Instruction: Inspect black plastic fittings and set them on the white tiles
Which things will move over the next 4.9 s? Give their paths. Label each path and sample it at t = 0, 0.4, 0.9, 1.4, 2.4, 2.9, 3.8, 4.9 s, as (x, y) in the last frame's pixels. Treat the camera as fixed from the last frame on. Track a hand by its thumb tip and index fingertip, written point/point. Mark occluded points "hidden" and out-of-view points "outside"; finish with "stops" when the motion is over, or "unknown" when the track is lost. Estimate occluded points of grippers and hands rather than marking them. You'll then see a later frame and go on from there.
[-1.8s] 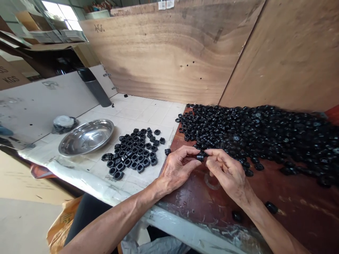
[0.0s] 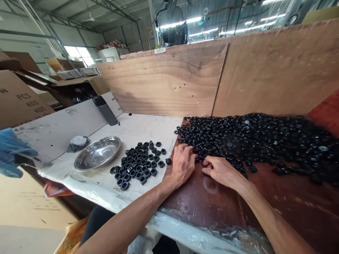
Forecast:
left hand: (192, 155)/(193, 147) (188, 130)/(180, 127) (194, 143)/(192, 145) (199, 169)/(197, 164) (195, 165)/(195, 160) (195, 165)/(194, 160) (175, 157)/(176, 161) (198, 177)/(200, 177)
right hand: (204, 168)/(204, 168) (203, 168)/(204, 168) (210, 171)/(211, 174) (214, 164)/(217, 169) (201, 162)/(198, 158) (196, 163)/(195, 164) (209, 163)/(212, 167) (205, 170)/(202, 167)

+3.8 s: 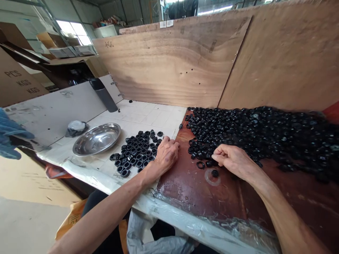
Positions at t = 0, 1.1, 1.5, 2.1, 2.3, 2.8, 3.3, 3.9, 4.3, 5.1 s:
black plastic fitting: hidden (207, 160) (202, 157) (202, 153) (201, 155) (200, 154) (199, 152) (198, 150) (197, 151) hidden
left hand: (177, 148)/(178, 152) (201, 169)/(203, 169) (203, 163)/(198, 156) (202, 159)/(200, 152) (202, 160)/(201, 153) (201, 159)/(201, 153) (201, 157)/(198, 150) (200, 155)/(197, 148) (199, 154)/(196, 147) (176, 154)/(180, 150)
right hand: (214, 155)/(217, 160) (209, 162)/(205, 159) (204, 159)/(202, 157) (204, 154)/(203, 151) (203, 152)/(203, 156) (204, 151)/(204, 162) (204, 151)/(204, 161) (201, 151)/(199, 156) (201, 150)/(203, 160) (208, 153)/(210, 156)

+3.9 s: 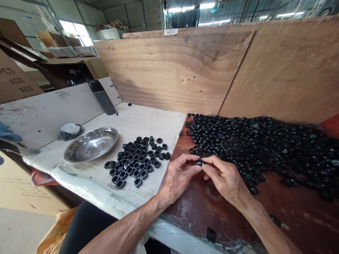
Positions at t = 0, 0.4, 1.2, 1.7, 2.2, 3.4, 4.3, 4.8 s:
black plastic fitting: (211, 235) (211, 235) (211, 235) (214, 238) hidden (210, 161) (205, 162) (204, 162)
left hand: (203, 168)/(199, 160) (201, 167)/(198, 159) (175, 164)/(180, 159) (169, 168)/(172, 167) (196, 173)/(197, 163) (203, 173)/(202, 164) (201, 167)/(195, 169) (202, 168)/(198, 158)
right hand: (204, 164)/(201, 168) (204, 163)/(205, 173) (210, 165)/(212, 168) (220, 231)/(216, 218) unknown

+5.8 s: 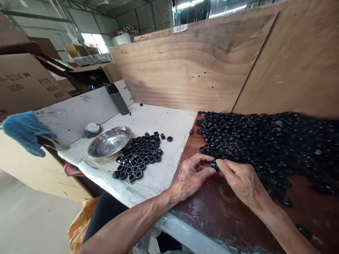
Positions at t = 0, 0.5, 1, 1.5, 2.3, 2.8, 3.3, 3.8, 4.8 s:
black plastic fitting: (214, 165) (210, 161) (184, 161) (163, 161) stops
black plastic fitting: hidden hidden hidden hidden (234, 166) (230, 161) (220, 160) (217, 162) (217, 163)
left hand: (217, 168)/(213, 160) (214, 165)/(209, 157) (181, 167)/(185, 165) (212, 173)/(214, 167) (220, 174)/(217, 165) (217, 167)/(211, 160) (216, 165)/(210, 156) (221, 169)/(215, 161) (216, 169)/(216, 161)
right hand: (219, 162)/(224, 177) (214, 165)/(219, 172) (228, 163)/(235, 172) (231, 171)/(223, 167) (235, 170)/(231, 167) (228, 160)/(228, 161) (221, 163)/(225, 162) (219, 163)/(219, 161) (218, 160)/(222, 176)

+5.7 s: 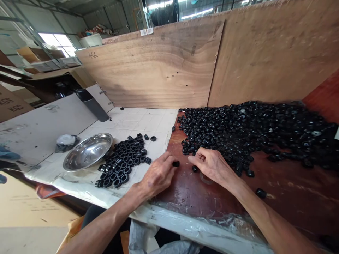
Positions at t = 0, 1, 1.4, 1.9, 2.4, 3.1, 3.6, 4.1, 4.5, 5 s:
black plastic fitting: (176, 164) (178, 174) (160, 170) (139, 166) stops
black plastic fitting: (195, 169) (195, 169) (194, 169) (195, 162) (195, 154) (189, 150) stops
left hand: (174, 165)/(180, 163) (173, 178)/(180, 172) (159, 159)/(160, 154) (186, 155)/(187, 151) (190, 158)/(189, 150) (189, 154)/(188, 147) (190, 156)/(189, 149) (191, 156)/(190, 149) (191, 154)/(190, 148) (190, 153)/(189, 148)
right hand: (190, 159)/(198, 164) (176, 169)/(182, 179) (193, 179)/(194, 171) (200, 169)/(201, 167) (197, 158)/(193, 153) (194, 153)/(192, 150) (193, 151)/(191, 151) (193, 151)/(193, 154) (195, 151)/(190, 149) (192, 150)/(198, 163)

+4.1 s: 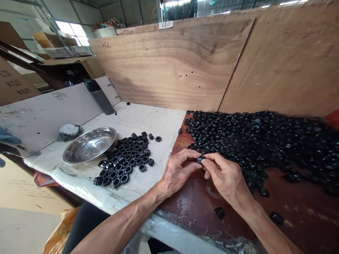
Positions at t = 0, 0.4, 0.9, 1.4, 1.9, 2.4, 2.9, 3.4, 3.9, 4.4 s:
black plastic fitting: (200, 160) (200, 158) (200, 159) (201, 162) (199, 159) (201, 159) (200, 158) (201, 163) (161, 165) (151, 162)
black plastic fitting: (220, 212) (220, 212) (220, 212) (220, 212) (220, 212) (220, 212) (220, 212) (220, 212) (220, 212) (244, 243)
left hand: (202, 165)/(201, 158) (203, 164)/(202, 157) (201, 162)/(200, 156) (202, 165)/(202, 157) (201, 162)/(200, 156) (201, 164)/(203, 157) (202, 163)/(202, 157) (201, 168)/(203, 160) (160, 165)/(161, 167) (198, 178)/(198, 176)
right hand: (205, 160)/(203, 163) (207, 160)/(201, 158) (204, 160)/(208, 174) (204, 158)/(205, 170) (201, 161)/(203, 167) (203, 157)/(203, 168) (203, 159)/(204, 161) (202, 161)/(206, 169) (212, 188)/(215, 189) (240, 233)/(243, 242)

